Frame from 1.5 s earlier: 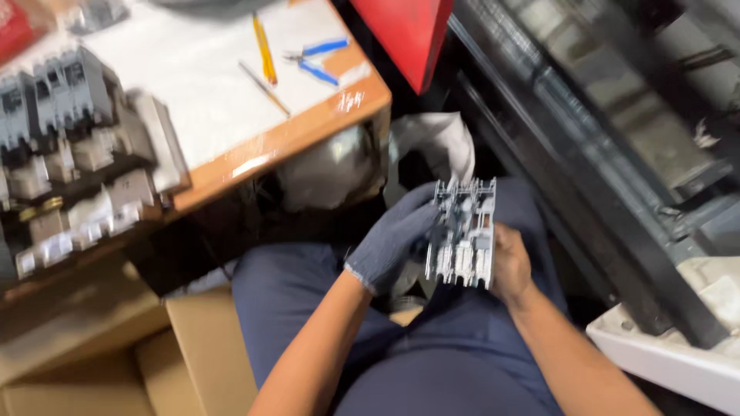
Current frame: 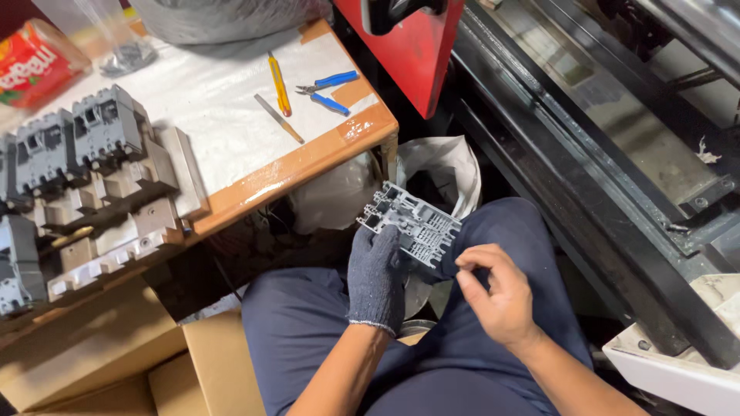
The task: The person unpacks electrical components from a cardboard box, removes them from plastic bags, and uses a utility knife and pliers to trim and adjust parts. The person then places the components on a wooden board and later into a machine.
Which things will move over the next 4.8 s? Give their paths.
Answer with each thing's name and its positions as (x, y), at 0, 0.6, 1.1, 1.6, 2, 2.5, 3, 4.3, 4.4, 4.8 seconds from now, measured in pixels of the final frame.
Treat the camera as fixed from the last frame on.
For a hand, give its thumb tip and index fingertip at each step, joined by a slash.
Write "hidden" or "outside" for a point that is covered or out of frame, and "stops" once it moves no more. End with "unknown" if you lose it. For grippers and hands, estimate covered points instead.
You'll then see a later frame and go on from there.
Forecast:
gray plastic circuit breaker housing: (410, 225) (416, 232) (417, 231) (417, 229) (411, 222) (410, 223) (415, 231) (426, 234) (426, 234) (341, 182)
left hand: (393, 227)/(396, 214) (387, 230)/(396, 226) (391, 227)/(398, 222) (392, 227)/(398, 219) (401, 237)/(382, 210) (404, 245)/(375, 214) (420, 256)/(386, 225) (395, 240)/(413, 232) (395, 239)/(412, 232) (320, 183)/(316, 161)
right hand: (464, 269)/(466, 256) (429, 278)/(439, 264) (427, 278)/(435, 262) (430, 279)/(439, 251) (439, 272)/(454, 244) (444, 274)/(456, 242) (443, 272)/(456, 246) (439, 275)/(456, 259) (439, 275)/(456, 259) (459, 274)/(466, 257)

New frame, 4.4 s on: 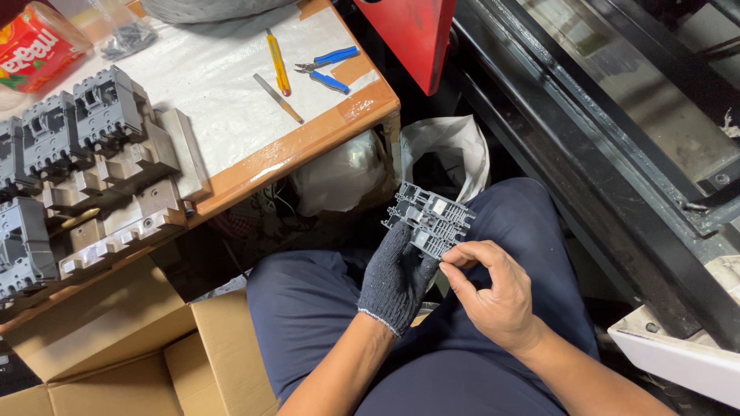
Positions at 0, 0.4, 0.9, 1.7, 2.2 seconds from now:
gray plastic circuit breaker housing: (429, 221) (341, 170) (208, 92) (239, 124) hidden
left hand: (398, 227)/(416, 219) (319, 171)/(315, 149) (176, 92)/(184, 82) (229, 139)/(196, 122) (209, 149)/(168, 138)
right hand: (441, 262)/(458, 246) (462, 260)/(469, 244) (467, 257)/(469, 241) (494, 247)/(497, 238) (541, 203)/(545, 181)

